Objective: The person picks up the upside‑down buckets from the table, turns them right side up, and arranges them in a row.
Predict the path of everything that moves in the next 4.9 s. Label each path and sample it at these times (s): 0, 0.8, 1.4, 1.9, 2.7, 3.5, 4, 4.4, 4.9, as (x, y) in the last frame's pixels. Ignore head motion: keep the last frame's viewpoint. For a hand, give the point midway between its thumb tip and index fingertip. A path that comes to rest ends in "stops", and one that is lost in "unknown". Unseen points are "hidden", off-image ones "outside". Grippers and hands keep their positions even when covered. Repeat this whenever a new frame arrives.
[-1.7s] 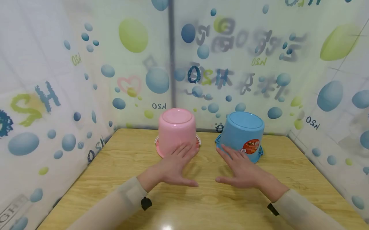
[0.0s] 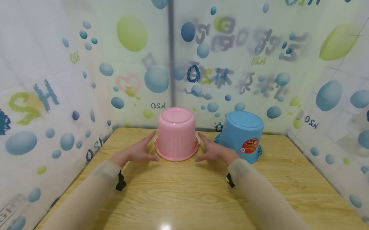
pink bucket with white handle: (176, 134) (176, 134) (175, 131) (175, 130) (176, 119) (174, 123) (174, 125) stops
left hand: (154, 144) (157, 141) (156, 140) (153, 139) (154, 131) (151, 124) stops
right hand: (193, 145) (190, 143) (188, 139) (189, 139) (191, 130) (192, 126) (193, 125) (196, 126) (194, 123)

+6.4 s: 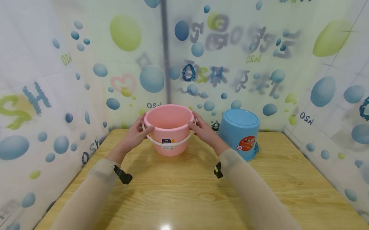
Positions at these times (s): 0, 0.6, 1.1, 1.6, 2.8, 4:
left hand: (147, 118) (145, 116) (143, 115) (140, 113) (206, 150) (214, 144)
right hand: (187, 116) (185, 114) (187, 114) (194, 118) (238, 151) (252, 151)

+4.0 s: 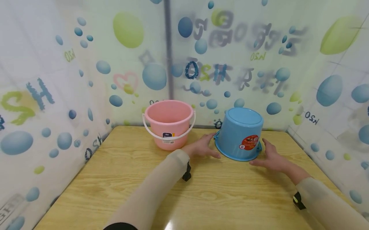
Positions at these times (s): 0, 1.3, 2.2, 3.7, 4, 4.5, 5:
blue bucket with red label: (240, 134) (239, 129) (238, 120) (233, 130) (234, 132) (235, 138) (235, 138)
left hand: (216, 143) (217, 136) (216, 130) (207, 127) (209, 126) (212, 126) (213, 123)
right hand: (255, 150) (251, 143) (257, 134) (254, 135) (256, 133) (260, 132) (258, 129)

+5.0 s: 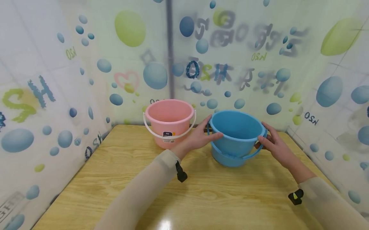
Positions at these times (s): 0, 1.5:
blue bucket with red label: (236, 137) (233, 129)
left hand: (214, 123) (214, 115)
right hand: (259, 129) (254, 119)

